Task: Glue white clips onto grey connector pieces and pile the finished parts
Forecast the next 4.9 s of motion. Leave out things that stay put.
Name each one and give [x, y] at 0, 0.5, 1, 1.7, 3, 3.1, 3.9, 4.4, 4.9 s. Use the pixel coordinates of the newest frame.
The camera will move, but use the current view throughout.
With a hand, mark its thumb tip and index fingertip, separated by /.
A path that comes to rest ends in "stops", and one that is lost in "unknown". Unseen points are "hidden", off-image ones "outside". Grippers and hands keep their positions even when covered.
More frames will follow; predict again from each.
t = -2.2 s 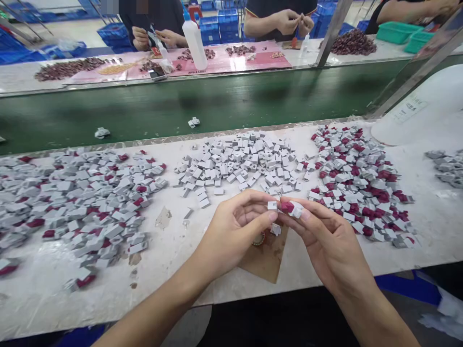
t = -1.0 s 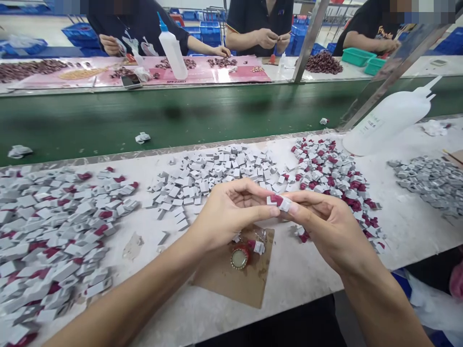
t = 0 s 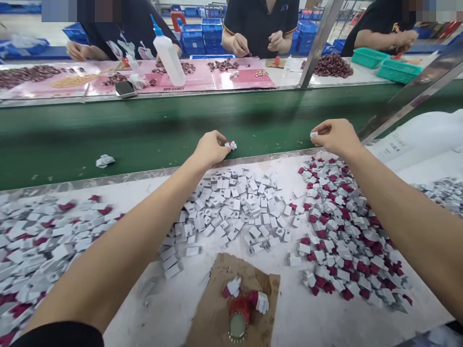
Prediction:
grey and maroon connector piece: [231, 147] [212, 168] stops
small white clip: [227, 146] [106, 234] stops
grey and maroon connector piece: [314, 136] [337, 290] outside outside hidden hidden [229, 150] [181, 167] [58, 210]
small white clip: hidden hidden [195, 298] [196, 320] outside outside hidden hidden [57, 208]
grey and maroon connector piece: hidden hidden hidden hidden hidden hidden [304, 219] [325, 329] outside
left hand: [232, 152]/[228, 144] [255, 209]/[256, 205] [201, 306]/[202, 298] [208, 324]/[203, 302] [288, 338]/[288, 318] [293, 340]/[285, 309] [232, 147]/[226, 146] [224, 176]/[224, 171] [256, 235]/[261, 235]
right hand: [309, 132]/[310, 137] [318, 253]/[314, 234] [300, 337]/[285, 304] outside [291, 328]/[291, 330] [295, 324]/[295, 327] [299, 208]/[296, 208] [321, 270]/[318, 260] [297, 318]/[288, 311]

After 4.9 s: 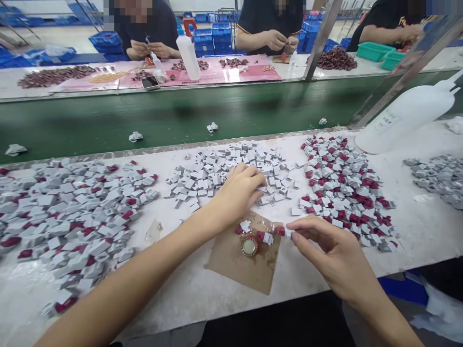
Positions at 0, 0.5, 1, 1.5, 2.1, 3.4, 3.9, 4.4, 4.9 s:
grey and maroon connector piece: [284, 231] [259, 248] [249, 250] [280, 219] [277, 218] [175, 118] stops
small white clip: hidden [240, 206] [237, 211] [252, 216] [265, 220] [172, 121] stops
grey and maroon connector piece: [323, 121] [323, 121] [323, 121] [323, 121] [323, 121] [284, 136] [274, 234] [250, 253] [287, 215]
small white clip: hidden hidden hidden hidden hidden hidden [252, 188] [237, 208] [267, 215]
left hand: [261, 189]/[265, 189] [252, 207]/[247, 201] [253, 216]/[247, 207] [270, 217]/[265, 207] [284, 221]/[280, 215] [259, 158]/[265, 158] [261, 188]/[256, 183] [258, 209]/[247, 200] [284, 209]/[281, 200]
right hand: [291, 231]/[284, 230] [270, 251]/[263, 251] [265, 252]/[256, 253] [295, 215]/[296, 211] [287, 215]/[287, 210] [280, 143]/[283, 141] [280, 235]/[275, 225] [263, 255]/[255, 251] [301, 205]/[296, 200]

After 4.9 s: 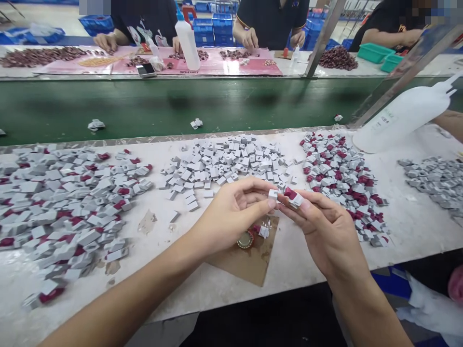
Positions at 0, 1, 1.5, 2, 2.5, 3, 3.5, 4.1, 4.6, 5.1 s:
grey and maroon connector piece: hidden [262, 122] [234, 116] [115, 112] stops
small white clip: [273, 194] [254, 125] [199, 121] [110, 114] stops
grey and maroon connector piece: hidden hidden hidden hidden [306, 144] [314, 151] hidden hidden [225, 258] hidden
small white clip: hidden hidden hidden hidden [266, 126] [242, 166] hidden hidden hidden hidden
left hand: [284, 201]/[279, 193] [255, 135]/[255, 132] [236, 125]/[236, 119] [244, 149]/[249, 149] [249, 150]/[250, 146] [234, 177]/[222, 179] [273, 196]/[266, 196] [244, 195]/[248, 193] [234, 204]/[233, 198] [250, 205]/[244, 198]
right hand: [300, 197]/[295, 193] [315, 129]/[314, 120] [303, 115]/[304, 115] [307, 146]/[298, 145] [292, 158]/[287, 162] [291, 162]/[285, 161] [266, 206]/[262, 199] [275, 219]/[267, 215] [261, 245]/[253, 246] [270, 229]/[266, 225]

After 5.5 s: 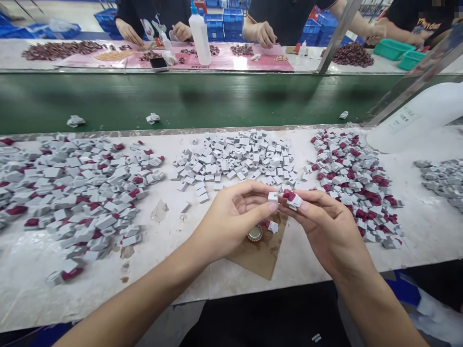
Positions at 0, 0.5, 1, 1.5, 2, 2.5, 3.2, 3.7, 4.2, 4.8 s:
grey and maroon connector piece: hidden hidden [260, 100] [253, 97] [243, 99] stops
small white clip: hidden hidden [258, 111] [250, 98] [240, 100] stops
grey and maroon connector piece: [344, 115] [344, 115] [344, 115] [315, 81] [317, 134] [312, 189] [261, 233] [277, 209] [279, 200] [296, 116]
small white clip: hidden hidden hidden hidden hidden [263, 165] [231, 210] [249, 199] [267, 201] [275, 147]
left hand: [286, 204]/[280, 194] [292, 203]/[287, 201] [259, 111]/[255, 115] [254, 127]/[256, 118] [261, 145]/[263, 146] [270, 171]/[261, 166] [242, 214]/[236, 210] [265, 205]/[256, 200] [283, 209]/[275, 203] [276, 152]/[274, 153]
right hand: [295, 199]/[294, 195] [286, 202]/[288, 197] [322, 120]/[317, 108] [311, 114]/[309, 112] [305, 154]/[304, 157] [307, 195]/[303, 189] [269, 235]/[262, 234] [287, 211]/[286, 210] [292, 201]/[289, 201] [287, 151]/[283, 147]

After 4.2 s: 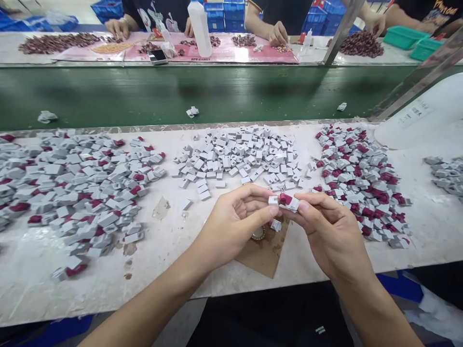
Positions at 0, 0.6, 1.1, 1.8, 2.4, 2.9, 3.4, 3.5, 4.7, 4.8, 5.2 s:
grey and maroon connector piece: [289, 201] [285, 148] [243, 109] [92, 108] stops
small white clip: [273, 200] [276, 150] [204, 135] [87, 110] stops
grey and maroon connector piece: [342, 106] [342, 106] [332, 126] [316, 157] [319, 200] [302, 205] [282, 208] [273, 213] [285, 201] [291, 198] [293, 198]
small white clip: hidden hidden hidden hidden [285, 180] [278, 192] [272, 189] [268, 190] [267, 193] [274, 194] [280, 193]
left hand: [288, 208]/[280, 201] [280, 147]/[278, 149] [246, 108]/[241, 112] [254, 144]/[259, 147] [292, 181]/[283, 181] [292, 190]/[282, 192] [284, 186]/[278, 190] [283, 189]/[275, 190] [282, 201]/[274, 193] [289, 204]/[281, 193] [292, 202]/[287, 195]
right hand: [298, 200]/[295, 200] [292, 147]/[287, 143] unknown

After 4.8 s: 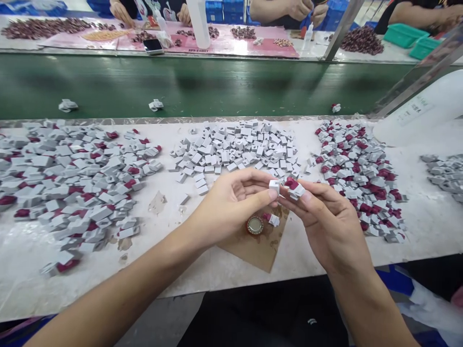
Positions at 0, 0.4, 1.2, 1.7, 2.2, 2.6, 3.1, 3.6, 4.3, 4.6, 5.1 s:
grey and maroon connector piece: [294, 187] [292, 188] [303, 127] [260, 95] [192, 92] stops
small white clip: [274, 186] [280, 186] [287, 144] [251, 126] [215, 108] [187, 94] stops
grey and maroon connector piece: [336, 108] [336, 108] [336, 108] [302, 96] [320, 141] [331, 184] [277, 225] [264, 226] [295, 193] [291, 196] [296, 148]
small white clip: hidden hidden hidden hidden hidden [268, 126] [230, 185] [233, 199] [272, 189] [274, 194] [282, 156]
left hand: [289, 197]/[281, 187] [292, 196]/[286, 188] [296, 145]/[295, 148] [257, 108]/[257, 103] [265, 131]/[268, 124] [275, 131]/[275, 129] [238, 184]/[234, 178] [245, 202]/[237, 194] [286, 197]/[280, 189] [288, 201]/[283, 196] [288, 156]/[289, 157]
right hand: [302, 189]/[299, 184] [296, 192]/[295, 186] [299, 146]/[293, 140] [296, 103]/[298, 103] [312, 150]/[312, 152] [320, 197]/[314, 196] [278, 232]/[271, 232] [269, 229]/[262, 233] [299, 193]/[297, 192] [294, 199]/[293, 196] [294, 150]/[294, 152]

